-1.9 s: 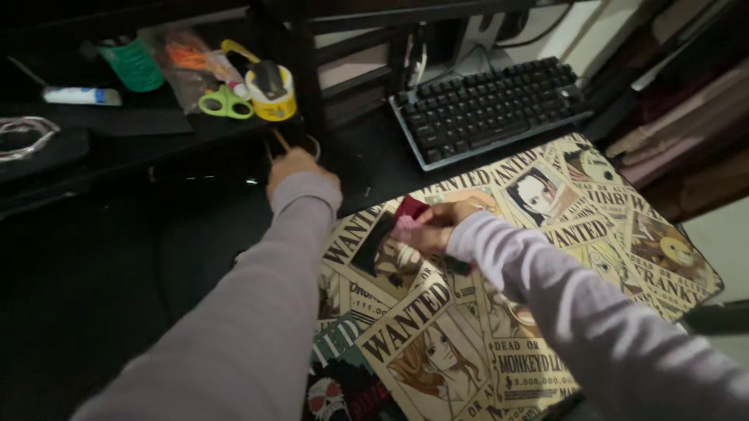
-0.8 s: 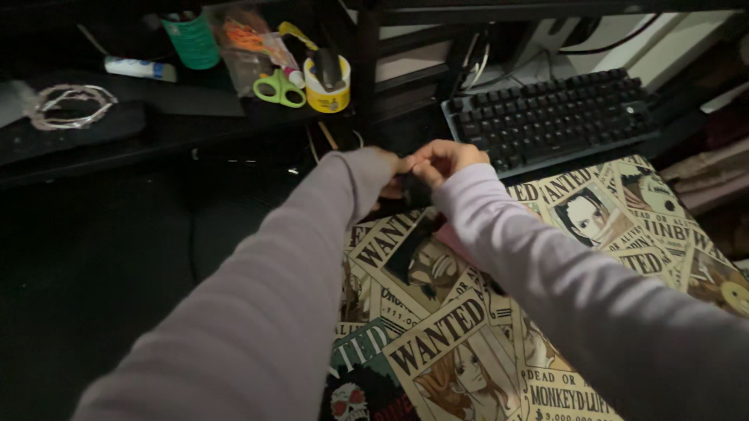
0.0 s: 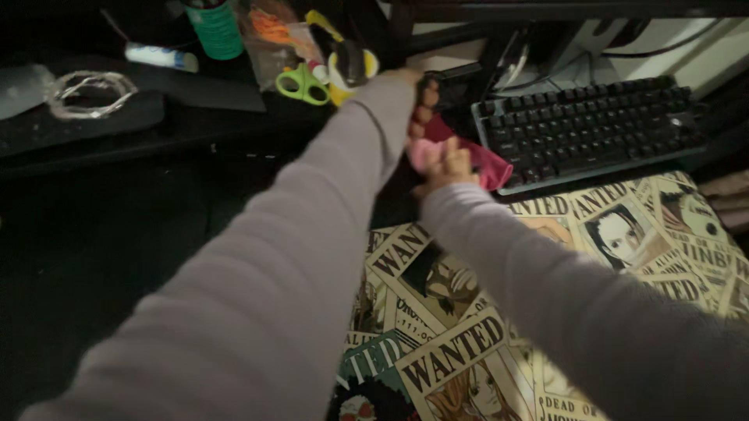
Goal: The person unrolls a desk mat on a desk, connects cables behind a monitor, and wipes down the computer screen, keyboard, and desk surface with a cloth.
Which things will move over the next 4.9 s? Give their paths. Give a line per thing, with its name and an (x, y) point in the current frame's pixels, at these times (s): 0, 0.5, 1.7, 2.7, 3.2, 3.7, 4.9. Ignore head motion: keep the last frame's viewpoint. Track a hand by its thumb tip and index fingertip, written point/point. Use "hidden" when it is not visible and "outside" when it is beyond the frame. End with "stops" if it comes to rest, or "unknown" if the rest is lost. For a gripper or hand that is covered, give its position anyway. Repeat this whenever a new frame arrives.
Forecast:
pink, red and dark grey cloth: (459, 158) (454, 153) (415, 261) (415, 261) (415, 261) (415, 261) (495, 121)
black cable with plug: (424, 94) (419, 108) (394, 189) (393, 129) (390, 125) hidden hidden
left hand: (420, 72)/(430, 85) (419, 87)/(429, 104) (357, 190)/(357, 177) (383, 153)/(382, 154) (393, 144)/(392, 147) (386, 151)/(389, 143) (451, 114)/(413, 92)
right hand: (413, 194)/(430, 149) (417, 183)/(408, 170) (438, 206)/(393, 151) (397, 115)/(415, 130) (397, 125)/(406, 121) (423, 159)/(436, 155) (501, 51)/(507, 62)

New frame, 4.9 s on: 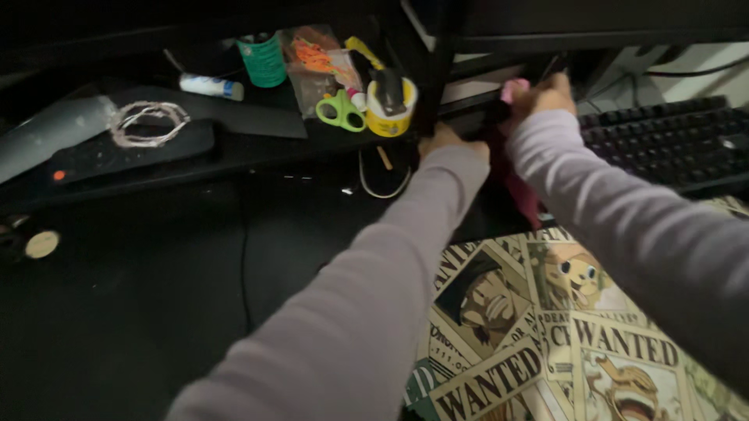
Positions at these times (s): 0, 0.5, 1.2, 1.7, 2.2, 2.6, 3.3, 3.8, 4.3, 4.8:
pink, red and dark grey cloth: (515, 152) (478, 197) (488, 190) (484, 179) (467, 199) (380, 246) (335, 298) (195, 277) (174, 205) (343, 262)
left hand: (473, 145)/(435, 122) (463, 145)/(415, 140) (458, 153)/(408, 135) (444, 165)/(412, 136) (413, 154)/(423, 154) (285, 227)/(283, 218) (285, 311)/(275, 306) (172, 270)/(167, 258) (88, 256)/(83, 246) (228, 344)/(207, 385)
right hand: (521, 85)/(526, 95) (471, 155)/(488, 160) (488, 125)/(499, 144) (477, 123)/(485, 122) (452, 160)/(445, 158) (377, 194)/(381, 178) (338, 287)/(374, 258) (212, 272)/(207, 238) (189, 222)/(166, 190) (351, 297)/(349, 257)

